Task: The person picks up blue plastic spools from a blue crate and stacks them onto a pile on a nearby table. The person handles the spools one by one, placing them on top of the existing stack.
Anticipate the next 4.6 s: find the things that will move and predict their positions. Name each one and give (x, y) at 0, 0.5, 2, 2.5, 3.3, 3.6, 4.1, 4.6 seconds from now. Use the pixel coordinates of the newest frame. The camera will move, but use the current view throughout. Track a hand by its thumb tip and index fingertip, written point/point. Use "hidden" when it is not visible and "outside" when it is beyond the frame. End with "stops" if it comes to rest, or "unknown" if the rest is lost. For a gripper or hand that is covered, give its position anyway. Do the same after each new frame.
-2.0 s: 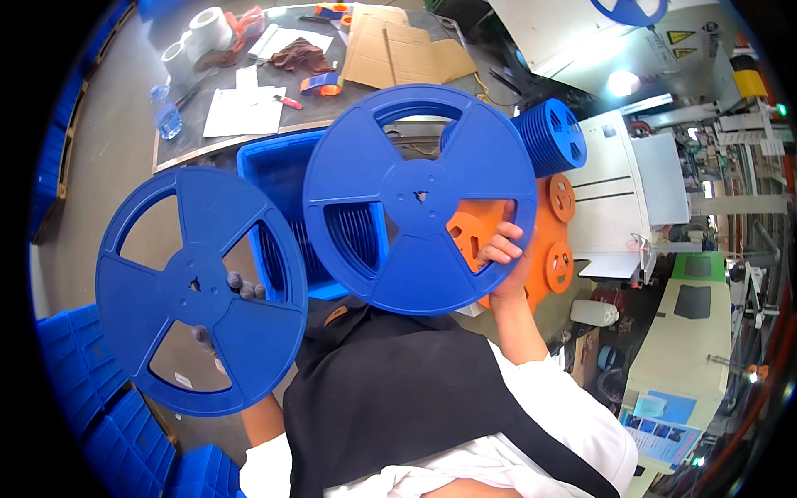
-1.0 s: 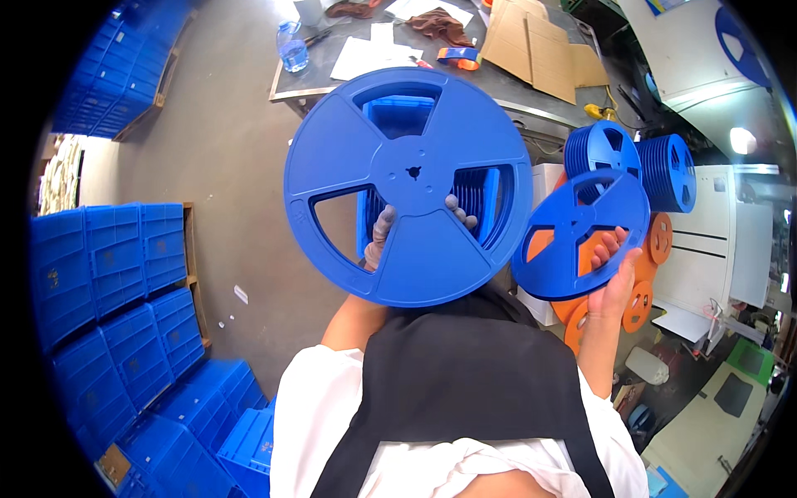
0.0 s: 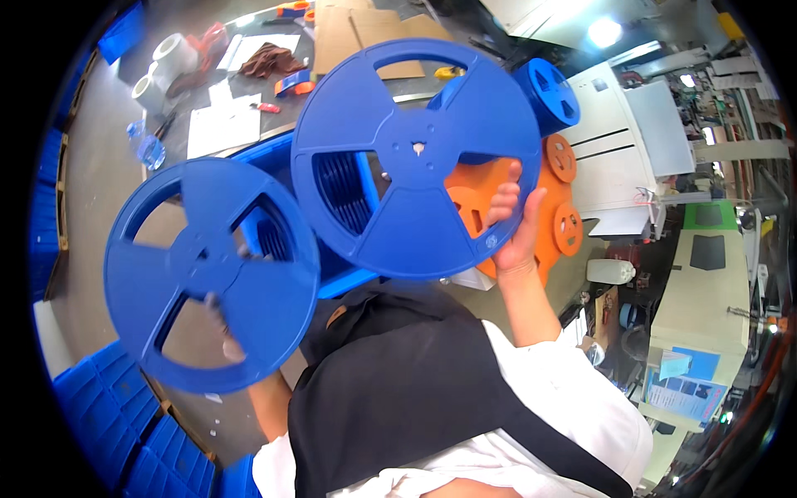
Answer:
small bunch of blue plastic spools: (209, 270) (295, 202) (312, 189) (324, 168) (324, 168) (324, 168) hidden hidden
small bunch of blue plastic spools: (417, 156) (304, 196) (316, 199) (323, 184) hidden hidden hidden hidden
tall stack of blue plastic spools: (461, 111) (461, 111) (461, 111) (461, 111) (473, 123) (471, 126) (377, 209) (377, 219)
left hand: (216, 292)/(244, 250) (294, 266)/(323, 235) (320, 210)/(307, 202) (307, 247)/(309, 233) (339, 321)/(334, 321) (322, 328)/(316, 327) (301, 235)/(271, 206) (267, 255)/(250, 246)
right hand: (543, 190)/(512, 164) (276, 360)/(238, 308) (459, 281)/(456, 277) (461, 244)/(463, 235) (437, 162)/(444, 149) (449, 154)/(449, 150) (498, 201)/(475, 207) (501, 206)/(473, 214)

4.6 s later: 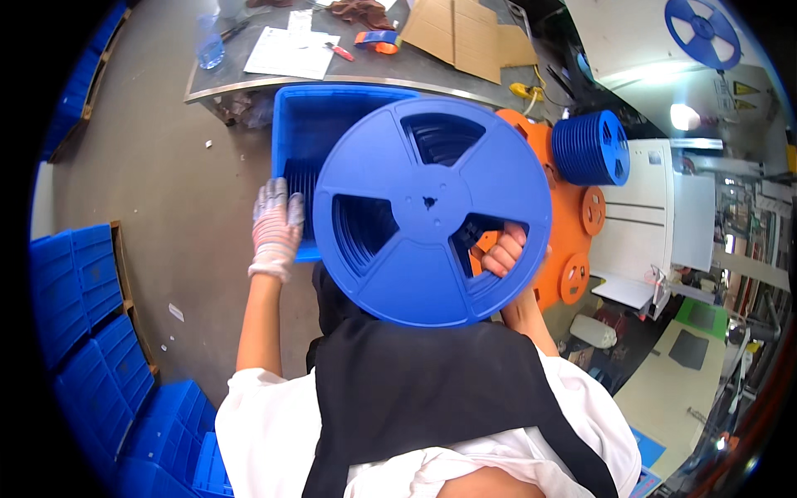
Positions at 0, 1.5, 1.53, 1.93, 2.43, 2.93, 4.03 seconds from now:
tall stack of blue plastic spools: (432, 209) (465, 199) (465, 200) (464, 185) (462, 215) (462, 221) (440, 183)
small bunch of blue plastic spools: hidden (241, 219) (236, 219) (228, 220) (323, 206) (266, 209) (218, 226)
left hand: (297, 198)/(281, 182) (211, 260)/(255, 206) (204, 266)/(246, 208) (241, 227)/(259, 196) (353, 240)/(362, 205) (241, 239)/(303, 207) (227, 236)/(265, 215)
right hand: (552, 245)/(524, 241) (573, 254)/(547, 252) (576, 257)/(550, 254) (587, 244)/(559, 240) (480, 239)/(455, 222) (530, 246)/(510, 240) (554, 247)/(529, 241)

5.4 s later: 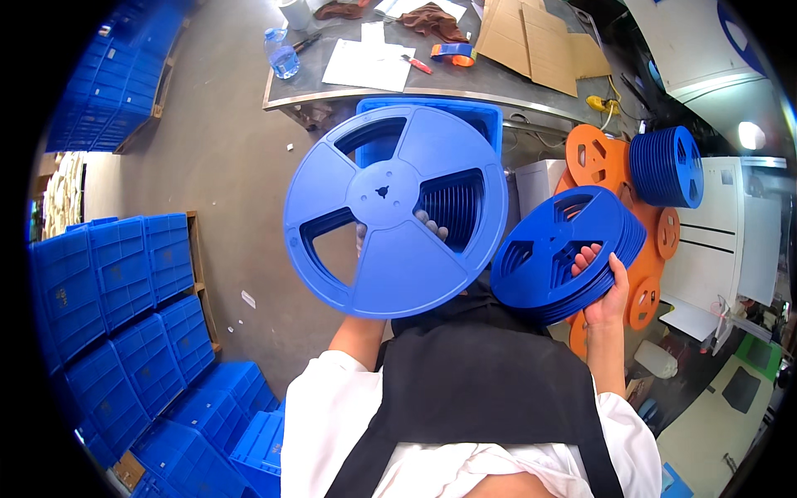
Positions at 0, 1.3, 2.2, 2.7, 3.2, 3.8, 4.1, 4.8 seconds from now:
tall stack of blue plastic spools: (568, 255) (582, 256) (582, 264) (582, 258) (553, 234) (553, 236) (551, 235) (547, 223)
small bunch of blue plastic spools: (394, 205) (355, 57) (404, 45) (445, 147) (413, 183) (429, 165) (433, 167) (472, 135)
left hand: (360, 222)/(418, 215) (414, 32)/(420, 22) (389, 70)/(454, 39) (425, 157)/(482, 153) (428, 193)/(418, 186) (437, 171)/(424, 171) (439, 173)/(426, 174) (417, 191)/(407, 169)
right hand: (613, 255)/(595, 246) (617, 259)/(600, 250) (616, 269)/(601, 259) (617, 264)/(601, 256) (588, 257)/(569, 256) (579, 260)/(561, 266) (577, 259)/(558, 265) (643, 268)/(619, 278)

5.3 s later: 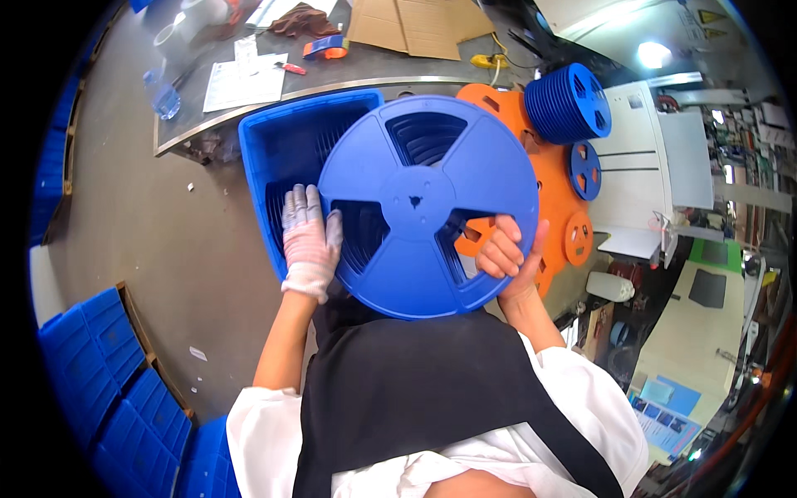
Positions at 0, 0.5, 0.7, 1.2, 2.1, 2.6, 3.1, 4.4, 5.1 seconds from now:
tall stack of blue plastic spools: (426, 207) (424, 201) (442, 198) (462, 204) (469, 215) (449, 182) (456, 197) (474, 180) (432, 212)
small bunch of blue plastic spools: hidden (280, 220) (276, 228) (274, 232) (274, 210) (305, 209) (294, 222) (269, 225) (326, 211)
left hand: (333, 215)/(310, 188) (305, 241)/(327, 210) (267, 270)/(319, 229) (252, 258)/(313, 224) (254, 222)/(298, 194) (283, 208)/(323, 175) (275, 236)/(324, 206) (299, 244)/(295, 212) (367, 246)/(369, 218)
right hand: (552, 219)/(519, 238) (457, 220)/(443, 208) (500, 193)/(470, 195) (560, 200)/(525, 197) (566, 204)/(535, 203) (427, 219)/(455, 181) (473, 192)/(474, 182) (604, 220)/(567, 205) (415, 254)/(417, 227)

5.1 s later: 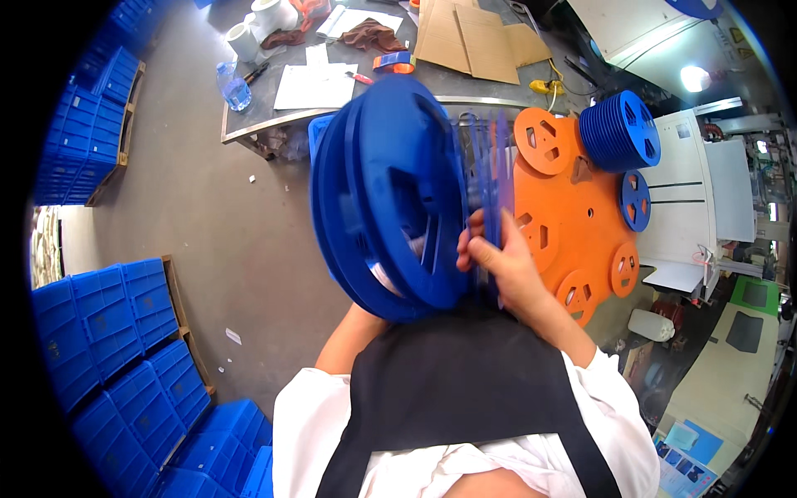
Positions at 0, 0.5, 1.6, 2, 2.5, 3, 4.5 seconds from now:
tall stack of blue plastic spools: (486, 205) (482, 190) (527, 192) (532, 177) (527, 175) (517, 167) (485, 207)
small bunch of blue plastic spools: (390, 199) (401, 199) (351, 195) (343, 194) (282, 229) (313, 218) (339, 205)
left hand: (424, 233)/(428, 211) (426, 231)/(435, 217) (326, 216)/(387, 189) (309, 198)/(361, 175) (270, 246)/(305, 209) (343, 224)/(357, 210) (357, 200)/(360, 195)
right hand: (468, 241)/(472, 220) (434, 277)/(458, 223) (595, 215)/(570, 200) (623, 222)/(599, 200) (633, 233)/(604, 204) (628, 219)/(585, 188) (506, 227)/(492, 226)

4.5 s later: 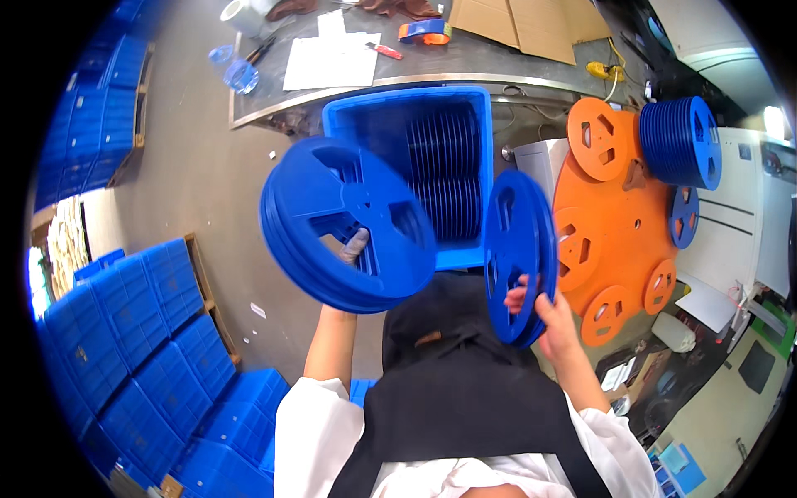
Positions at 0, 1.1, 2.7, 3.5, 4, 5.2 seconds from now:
tall stack of blue plastic spools: (521, 258) (529, 248) (544, 278) (594, 237) (589, 232) (353, 279)
small bunch of blue plastic spools: (349, 224) (399, 149) hidden hidden hidden hidden
blue plastic spool: hidden hidden (315, 301) (319, 280) (270, 298) (355, 287)
left hand: (366, 232)/(372, 218) (350, 247)/(354, 251) (314, 333)/(377, 288) (280, 298)/(350, 256) (254, 318)/(280, 273) (327, 290)/(387, 282)
right hand: (541, 294)/(525, 277) (572, 271)/(549, 266) (596, 320)/(563, 282) (674, 299)/(659, 293) (680, 303)/(663, 310) (589, 293)/(582, 271)

